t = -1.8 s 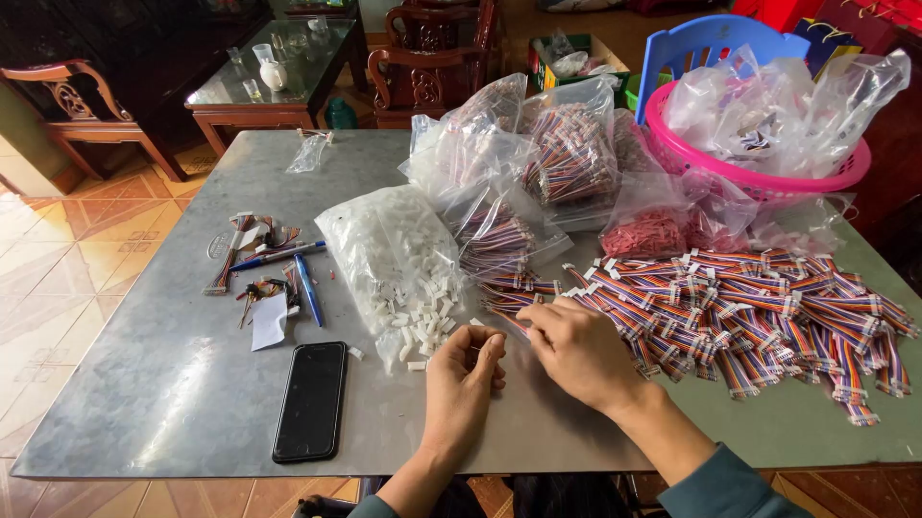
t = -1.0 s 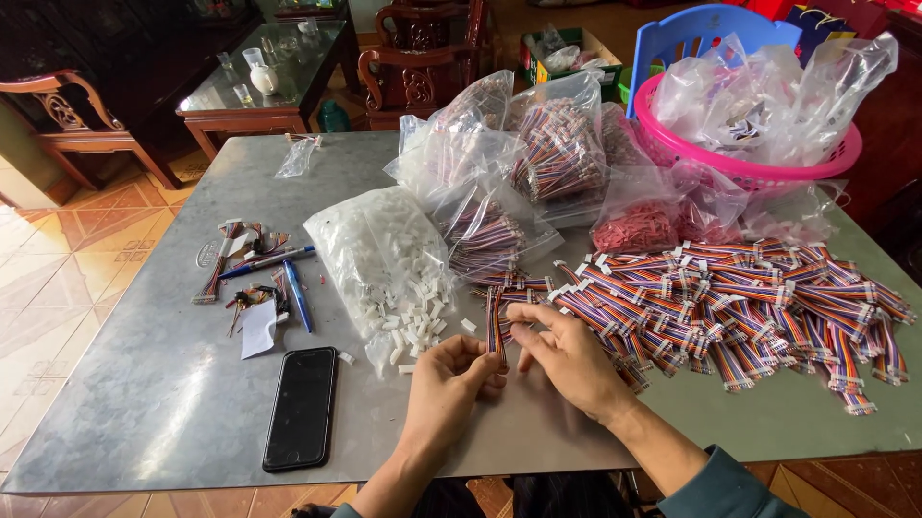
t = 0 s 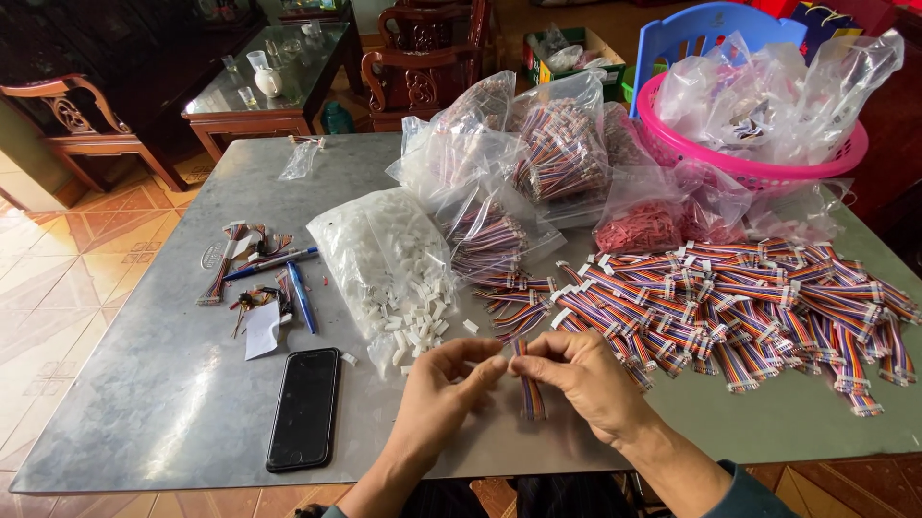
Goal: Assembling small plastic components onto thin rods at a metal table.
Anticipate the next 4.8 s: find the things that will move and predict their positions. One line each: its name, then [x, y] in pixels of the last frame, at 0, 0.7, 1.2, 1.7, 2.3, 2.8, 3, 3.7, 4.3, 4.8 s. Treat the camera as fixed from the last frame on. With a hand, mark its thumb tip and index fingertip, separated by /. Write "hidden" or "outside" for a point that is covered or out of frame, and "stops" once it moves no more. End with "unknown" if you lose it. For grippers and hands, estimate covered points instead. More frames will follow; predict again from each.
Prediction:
multicolored ribbon cable: [529, 380] [512, 375] [514, 349] [516, 347] [521, 353] [523, 357] [525, 356] [524, 363] stops
small white plastic connector: [471, 325] [471, 325] [471, 325] [481, 335] [495, 349] [497, 352] [497, 351] [509, 361] stops
left hand: [503, 362]/[503, 352] [501, 359]/[501, 365] [468, 332]/[483, 308] [491, 350]/[490, 346] [487, 346]/[495, 338] [491, 348]/[499, 339] [490, 348]/[500, 340] [499, 367]/[510, 348] stops
right hand: [512, 365]/[510, 368] [505, 372]/[499, 378] [515, 345]/[510, 357] [515, 344]/[515, 359] [515, 357]/[511, 362] [513, 359]/[509, 366] [511, 358]/[510, 365] [528, 364]/[531, 387] [517, 365]/[523, 382] [515, 371]/[522, 384]

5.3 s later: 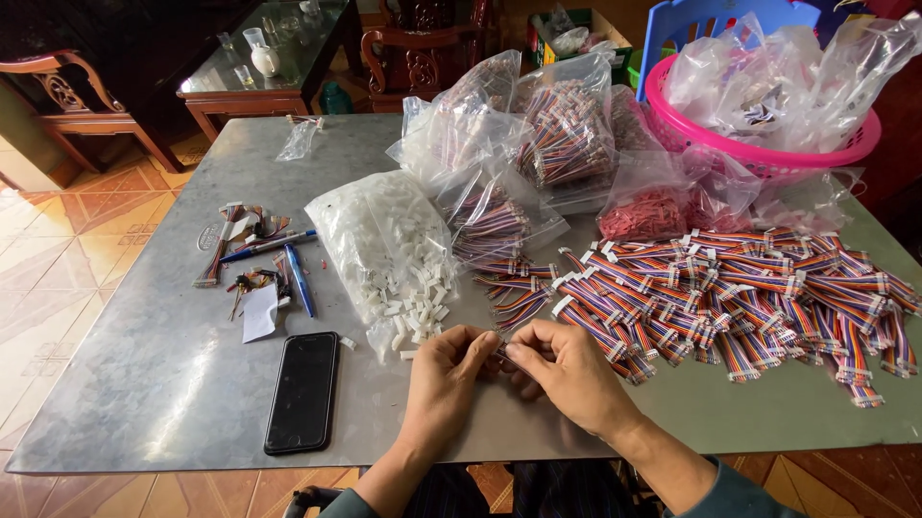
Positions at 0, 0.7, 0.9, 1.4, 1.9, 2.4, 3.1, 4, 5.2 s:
multicolored ribbon cable: [511, 351] [509, 347] [510, 346] [577, 290] hidden hidden hidden hidden hidden
small white plastic connector: [500, 347] [496, 342] [497, 341] [556, 283] hidden hidden hidden hidden hidden
multicolored ribbon cable: hidden hidden hidden hidden [507, 298] [496, 310] [509, 340] [518, 382] [514, 393]
left hand: [494, 334]/[499, 359] [489, 331]/[491, 358] [490, 333]/[489, 360] [491, 329]/[495, 329] [519, 354]/[501, 332] [497, 341]/[500, 342] [510, 376]/[511, 384] [501, 357]/[500, 351] [499, 356]/[486, 365]
right hand: [508, 348]/[509, 364] [496, 350]/[501, 367] [495, 350]/[496, 365] [566, 294]/[564, 284] [507, 299]/[510, 304] [504, 339]/[499, 327] [498, 361]/[503, 372] [494, 360]/[496, 371] [492, 367]/[501, 384]

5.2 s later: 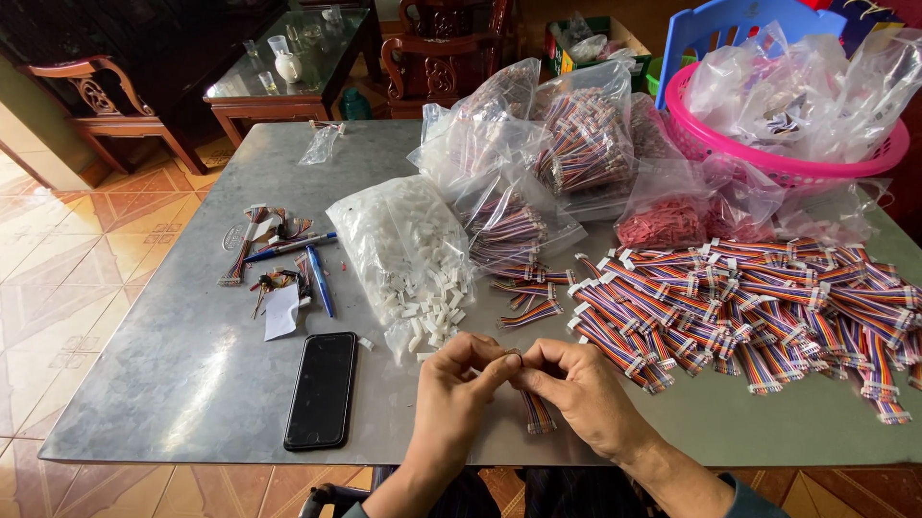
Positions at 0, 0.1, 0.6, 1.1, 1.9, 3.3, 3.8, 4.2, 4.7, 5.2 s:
multicolored ribbon cable: [532, 397] [533, 396] [542, 403] [544, 395] [540, 339] [537, 347] [536, 350] [535, 356] stops
left hand: [517, 360]/[504, 369] [518, 359]/[507, 369] [524, 365]/[517, 372] [524, 360]/[518, 367] [471, 351]/[452, 347] [507, 338]/[514, 327] [509, 341]/[516, 334] [513, 345]/[520, 338] [512, 357]/[521, 345] [512, 354]/[519, 342]
right hand: [510, 371]/[518, 387] [512, 370]/[518, 386] [517, 377]/[527, 395] [524, 372]/[544, 389] [536, 342]/[539, 359] [529, 348]/[530, 364] [530, 350]/[539, 371] [531, 355]/[537, 376] [534, 357]/[544, 377] [526, 355]/[527, 366]

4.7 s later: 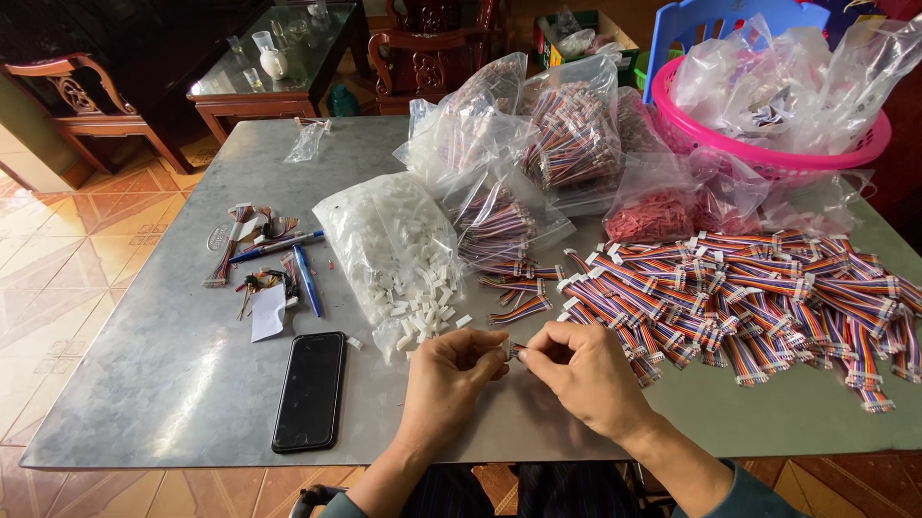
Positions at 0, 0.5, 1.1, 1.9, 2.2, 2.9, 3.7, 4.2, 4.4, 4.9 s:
multicolored ribbon cable: [523, 351] [518, 350] [527, 349] [527, 350] [526, 346] [516, 350] [570, 306] hidden hidden hidden
small white plastic connector: [507, 350] [505, 349] [508, 347] [506, 347] [505, 342] [507, 342] [551, 302] hidden hidden hidden
multicolored ribbon cable: [521, 311] [521, 311] [521, 311] [521, 311] [521, 311] [521, 311] [521, 311] [500, 313] [495, 305] [514, 325]
left hand: [501, 353]/[510, 341] [501, 350]/[508, 338] [503, 350]/[510, 338] [499, 348]/[508, 335] [500, 343]/[507, 334] [501, 339]/[504, 359] [478, 325]/[492, 314] [490, 337]/[494, 338] [509, 352]/[511, 327] [516, 360]/[517, 360]
right hand: [523, 353]/[533, 373] [515, 351]/[515, 362] [516, 356]/[525, 369] [513, 358]/[520, 372] [514, 351]/[521, 369] [510, 346]/[512, 362] [561, 312]/[559, 312] [511, 311]/[521, 316] [512, 317]/[504, 316] [508, 353]/[503, 348]

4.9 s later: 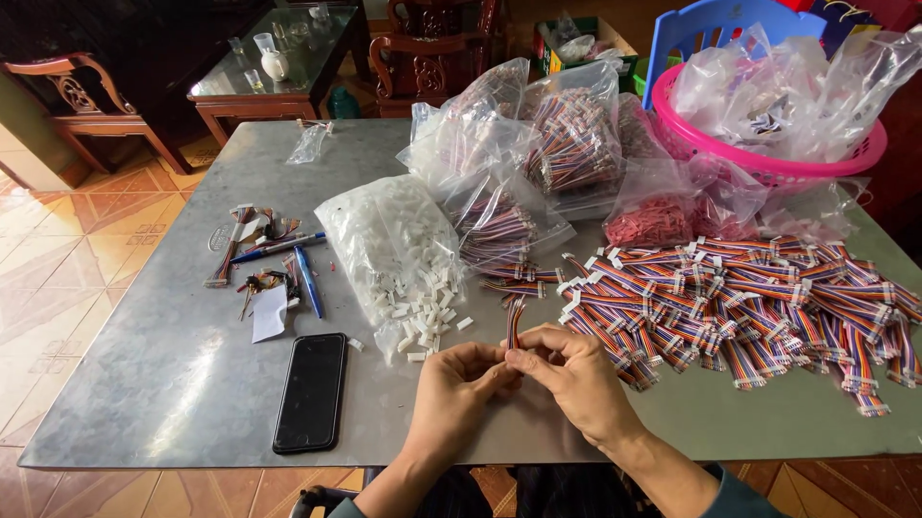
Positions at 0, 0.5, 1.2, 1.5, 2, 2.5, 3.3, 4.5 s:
multicolored ribbon cable: [514, 328] [524, 369] [531, 400] [540, 402] [519, 359] [522, 347] stops
small white plastic connector: [465, 322] [465, 322] [465, 322] [465, 322] [465, 322] [480, 327] [504, 336] [512, 345]
left hand: [516, 363]/[517, 363] [530, 404]/[516, 402] [519, 366]/[511, 368] [522, 364]/[521, 364] [504, 346]/[499, 361] [463, 332]/[457, 341] [496, 336]/[503, 325] [507, 342]/[512, 338]
right hand: [508, 356]/[503, 351] [511, 360]/[523, 378] [515, 376]/[516, 393] [518, 380]/[518, 394] [512, 358]/[514, 370] [521, 348]/[521, 364] [526, 345]/[522, 354] [527, 349]/[532, 368]

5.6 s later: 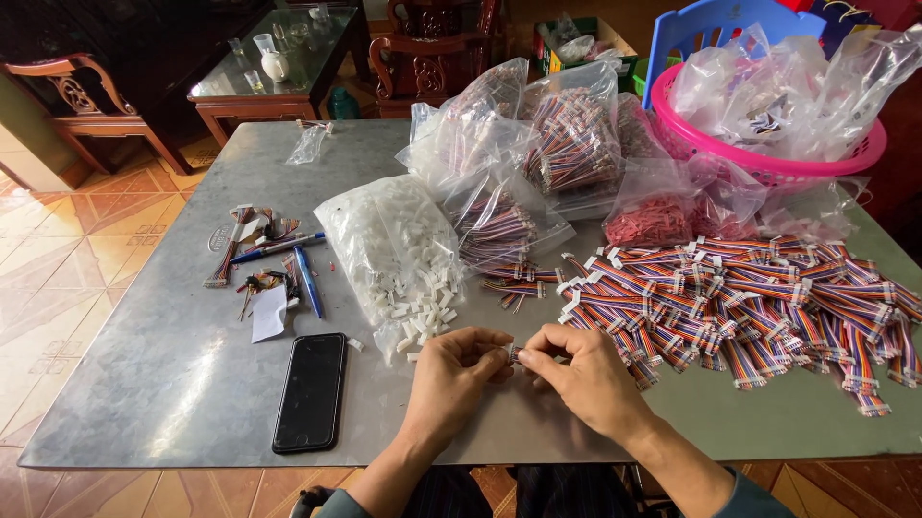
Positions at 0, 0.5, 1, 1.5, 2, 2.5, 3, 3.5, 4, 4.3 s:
multicolored ribbon cable: [524, 355] [528, 352] [528, 350] [522, 351] [519, 355] [520, 348] [566, 288] hidden hidden hidden
multicolored ribbon cable: hidden hidden hidden hidden hidden hidden hidden [493, 290] [518, 315] [522, 332]
left hand: [504, 352]/[512, 346] [508, 350]/[514, 343] [498, 336]/[512, 332] [505, 337]/[511, 356] [507, 343]/[511, 363] [507, 337]/[511, 360] [507, 345]/[512, 345] [509, 341]/[517, 317] [518, 365]/[501, 351] [514, 367]/[495, 349]
right hand: [522, 354]/[525, 371] [518, 358]/[526, 373] [517, 354]/[524, 370] [515, 349]/[516, 364] [517, 351]/[518, 368] [512, 350]/[515, 370] [544, 292]/[543, 285] [520, 306]/[522, 309] [509, 354]/[506, 350] [506, 362]/[522, 364]

